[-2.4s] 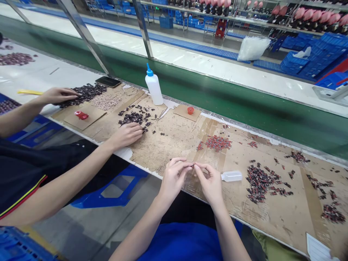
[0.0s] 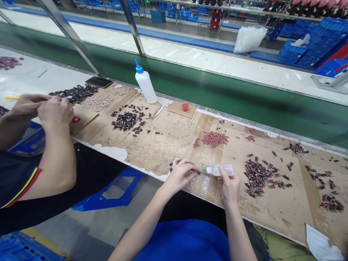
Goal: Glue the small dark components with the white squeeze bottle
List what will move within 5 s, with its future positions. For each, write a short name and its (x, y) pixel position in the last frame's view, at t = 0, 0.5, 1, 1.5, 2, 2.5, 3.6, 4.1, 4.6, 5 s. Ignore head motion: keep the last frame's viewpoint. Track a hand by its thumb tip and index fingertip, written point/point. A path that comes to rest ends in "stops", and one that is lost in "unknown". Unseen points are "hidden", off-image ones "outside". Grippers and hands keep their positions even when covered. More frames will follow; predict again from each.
small white squeeze bottle with teal nozzle: (220, 170) (219, 172) (218, 172) (218, 172) (222, 172) hidden (236, 172) stops
small dark component: (198, 172) (198, 172) (198, 172) (198, 172) (198, 172) (189, 165) (194, 162) (196, 166) (197, 166) (209, 169)
small red component: hidden hidden hidden hidden hidden hidden (198, 163) (198, 165) (198, 166) (210, 169)
left hand: (196, 173)/(198, 173) (197, 173)/(197, 172) (197, 174)/(196, 172) (197, 174)/(196, 171) (196, 174)/(197, 171) (185, 165)/(191, 166) (189, 163)/(195, 163) (192, 166)/(198, 166) (194, 168)/(199, 167) (206, 173)/(210, 172)
right hand: (219, 166)/(218, 171) (215, 168)/(215, 175) (215, 168)/(214, 173) (215, 168)/(214, 173) (220, 167)/(219, 172) (216, 151)/(218, 149) (200, 162)/(198, 160) (198, 166)/(196, 163) (199, 168)/(197, 166) (208, 170)/(206, 169)

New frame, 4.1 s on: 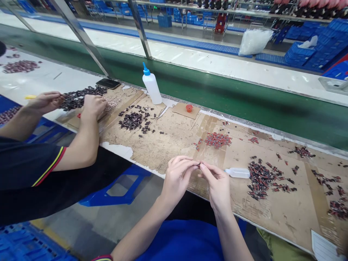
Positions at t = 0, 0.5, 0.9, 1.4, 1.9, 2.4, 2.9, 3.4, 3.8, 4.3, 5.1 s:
small white squeeze bottle with teal nozzle: (238, 173) (238, 173) (238, 173) (238, 173) (234, 172) (241, 174) (226, 170) (225, 169) (226, 170) (227, 170) (230, 162)
small dark component: (199, 165) (200, 165) (211, 170) hidden hidden hidden hidden hidden hidden hidden hidden
small dark component: hidden hidden hidden hidden hidden (204, 170) (205, 169) (205, 169) (205, 170) (205, 169) (183, 158)
small red component: (201, 165) (201, 165) (213, 170) hidden hidden hidden hidden hidden hidden hidden hidden
left hand: (195, 165)/(201, 165) (197, 168)/(201, 166) (209, 173)/(212, 172) (175, 161)/(179, 161) (197, 171)/(201, 173) (202, 172)/(205, 167) (202, 171)/(203, 165) (202, 171)/(204, 168) (202, 170)/(204, 169) (202, 170)/(204, 167) (178, 159)/(185, 156)
right hand: (201, 165)/(199, 163) (201, 167)/(200, 166) (211, 170)/(209, 170) (255, 175)/(258, 169) (228, 177)/(233, 171) (241, 169)/(235, 172) (221, 167)/(219, 170) (221, 167)/(219, 170) (222, 167)/(220, 170) (224, 167)/(221, 172) (196, 150)/(197, 149)

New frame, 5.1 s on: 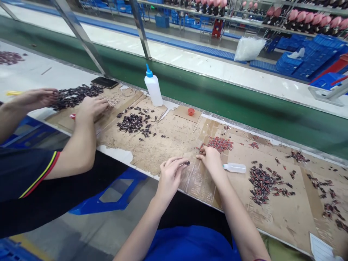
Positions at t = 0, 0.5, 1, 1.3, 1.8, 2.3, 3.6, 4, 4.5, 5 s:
small white squeeze bottle with teal nozzle: (235, 168) (235, 168) (235, 168) (235, 168) (235, 168) (235, 168) (235, 168) (245, 175) (242, 179) (238, 182)
small dark component: (187, 163) (190, 165) (199, 170) (200, 171) (201, 172) (205, 171) hidden hidden hidden hidden
small dark component: hidden hidden hidden hidden hidden hidden (178, 175) (191, 177) (206, 181) (207, 180)
small red component: (201, 150) (202, 159) (201, 170) (201, 171) (203, 172) (206, 171) hidden hidden hidden hidden
left hand: (182, 164)/(189, 162) (186, 167)/(191, 166) (195, 172)/(200, 169) (197, 173)/(202, 172) (200, 173)/(205, 173) (202, 173)/(207, 171) (176, 175)/(181, 175) (195, 175)/(201, 174) (201, 182)/(208, 180) (205, 183)/(208, 179)
right hand: (198, 154)/(198, 153) (201, 158)/(201, 159) (202, 169)/(201, 171) (202, 172)/(202, 175) (205, 173)/(203, 176) (208, 174)/(205, 174) (233, 170)/(234, 161) (242, 176)/(244, 171) (240, 176)/(236, 177) (234, 177)/(231, 184)

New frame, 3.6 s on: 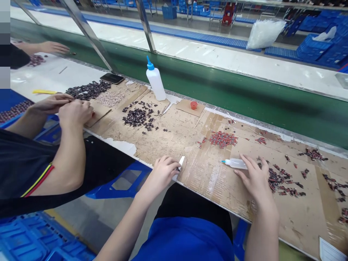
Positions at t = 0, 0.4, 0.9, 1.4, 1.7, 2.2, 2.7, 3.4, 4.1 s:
small white squeeze bottle with teal nozzle: (235, 163) (247, 171) (243, 176) (239, 178) (233, 177) (230, 175) (231, 176) (242, 175) (237, 163)
small dark component: (179, 168) (191, 172) (207, 176) (208, 175) (208, 175) (208, 175) (209, 175) (208, 175) (184, 156)
left hand: (177, 168)/(181, 169) (195, 169)/(202, 169) (202, 176)/(209, 176) (205, 177)/(209, 174) (205, 177)/(209, 173) (205, 177)/(208, 172) (206, 177)/(208, 173) (206, 177)/(210, 175) (180, 157)/(184, 156)
right hand: (237, 166)/(238, 157) (244, 173)/(248, 168) (242, 172)/(239, 173) (236, 173)/(233, 180) (229, 172)/(227, 179) (227, 171)/(224, 176) (229, 171)/(225, 176) (241, 170)/(242, 172) (200, 145)/(199, 146)

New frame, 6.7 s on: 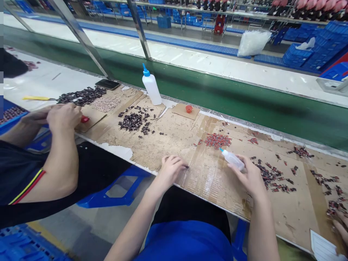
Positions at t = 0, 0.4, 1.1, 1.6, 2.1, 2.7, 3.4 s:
small white squeeze bottle with teal nozzle: (233, 159) (232, 172) (223, 172) (225, 172) (227, 173) (223, 167) (223, 167)
small dark component: (186, 167) (203, 173) (203, 173) (203, 173) (203, 173) (182, 160) (185, 155)
small red component: hidden hidden hidden hidden hidden (199, 142) (191, 151)
left hand: (183, 165)/(188, 168) (201, 173)/(206, 172) (201, 174)/(201, 170) (201, 174)/(201, 172) (200, 174)/(202, 171) (179, 161)/(184, 160) (183, 157)/(187, 155)
right hand: (228, 164)/(230, 159) (238, 166)/(231, 170) (221, 168)/(218, 174) (222, 168)/(219, 173) (227, 169)/(225, 176) (204, 144)/(206, 143) (190, 155)/(188, 153)

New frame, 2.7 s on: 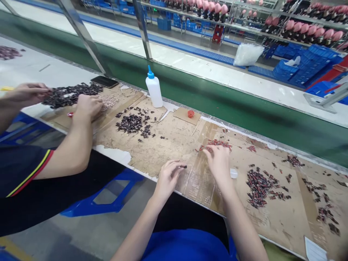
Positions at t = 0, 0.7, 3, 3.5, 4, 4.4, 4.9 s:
small white squeeze bottle with teal nozzle: (232, 173) (232, 173) (232, 173) (232, 183) (241, 187) (254, 189) (271, 199)
small red component: (201, 149) (195, 158) hidden hidden hidden hidden hidden
handful of small dark components: (130, 123) (130, 123) (143, 123) (146, 124) (196, 162) (197, 167) (192, 163)
left hand: (181, 168)/(186, 167) (186, 165)/(190, 163) (152, 126)/(148, 120) (153, 125)/(151, 125) (202, 169)/(198, 166) (201, 165)/(203, 161) (193, 144)/(195, 146)
right hand: (206, 151)/(207, 149) (194, 163)/(192, 160) unknown

